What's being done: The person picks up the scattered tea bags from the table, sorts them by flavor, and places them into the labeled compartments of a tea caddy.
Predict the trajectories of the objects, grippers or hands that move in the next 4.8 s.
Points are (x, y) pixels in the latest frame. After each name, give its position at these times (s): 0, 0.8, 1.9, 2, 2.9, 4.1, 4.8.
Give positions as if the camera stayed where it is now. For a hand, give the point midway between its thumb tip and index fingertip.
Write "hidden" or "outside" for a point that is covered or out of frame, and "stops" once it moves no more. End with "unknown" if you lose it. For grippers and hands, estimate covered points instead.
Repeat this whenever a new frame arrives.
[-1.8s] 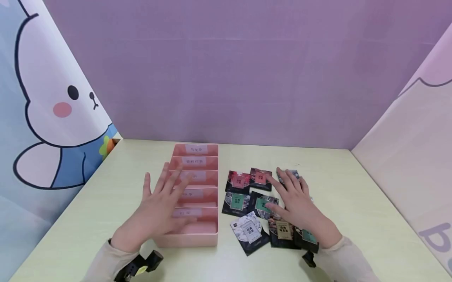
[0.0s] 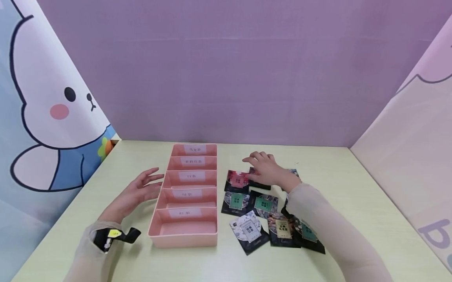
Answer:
bright red and black tea bag: (237, 181) (236, 181) (236, 178) (236, 178) (238, 168) (224, 164) (204, 185)
left hand: (157, 177) (160, 183) stops
right hand: (243, 168) (235, 178) (237, 169) (237, 169) (243, 158) (230, 152) (209, 171)

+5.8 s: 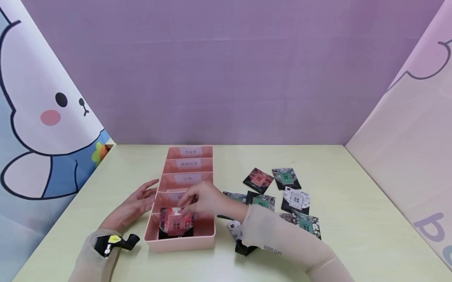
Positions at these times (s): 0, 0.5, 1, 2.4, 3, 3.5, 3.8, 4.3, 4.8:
right hand: (179, 212) (175, 220) (175, 218) (215, 181) (237, 168) (249, 165) (254, 167) (258, 169) (257, 173)

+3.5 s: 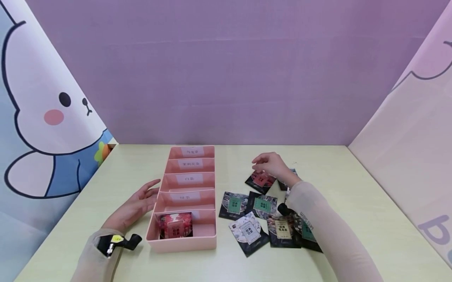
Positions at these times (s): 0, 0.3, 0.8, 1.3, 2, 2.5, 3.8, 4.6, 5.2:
salmon red and black tea bag: (261, 181) (261, 181) (260, 181) (259, 181) (260, 181) (259, 182) (260, 177) (259, 173) (255, 173)
right hand: (251, 165) (256, 167) (260, 170) (259, 174) (262, 175) (262, 176) (265, 167) (265, 163) (262, 163)

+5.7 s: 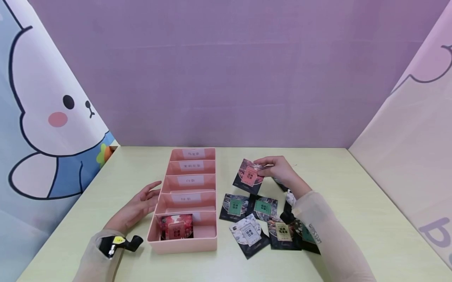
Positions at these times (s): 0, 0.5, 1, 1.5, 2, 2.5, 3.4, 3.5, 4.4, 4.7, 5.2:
salmon red and black tea bag: (249, 176) (241, 179) (232, 182) (219, 189) (203, 200) (187, 216) (182, 226) (182, 226) (186, 227) stops
right hand: (255, 168) (248, 169) (238, 172) (225, 178) (209, 187) (193, 203) (183, 225) (183, 226) (188, 210) (191, 208) (207, 192)

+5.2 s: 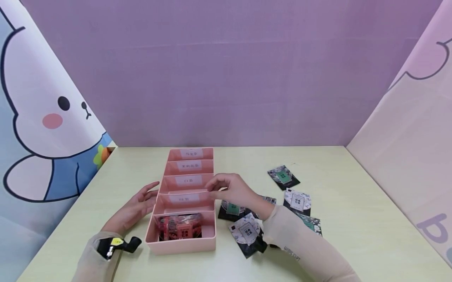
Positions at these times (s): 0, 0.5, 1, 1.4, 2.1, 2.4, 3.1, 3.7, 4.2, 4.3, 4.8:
right hand: (205, 192) (221, 180) (234, 173) (247, 167) (265, 162) (273, 160) (284, 165) (284, 168) (286, 166) (286, 166) (287, 162)

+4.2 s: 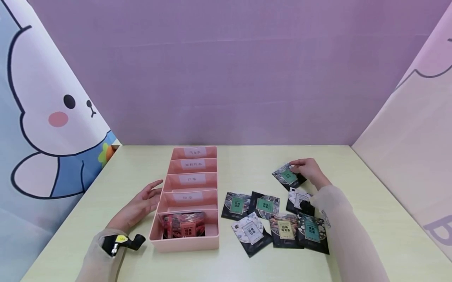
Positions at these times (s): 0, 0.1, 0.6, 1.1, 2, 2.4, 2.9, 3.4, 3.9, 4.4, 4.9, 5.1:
green and black tea bag: (289, 177) (289, 176) (288, 171) (284, 167) (274, 163) (269, 162) (265, 162) (254, 162) (239, 164) (225, 167) (207, 178) (202, 182)
right hand: (290, 166) (290, 165) (291, 161) (289, 158) (283, 155) (278, 156) (275, 155) (265, 155) (250, 156) (237, 159) (219, 168) (214, 172)

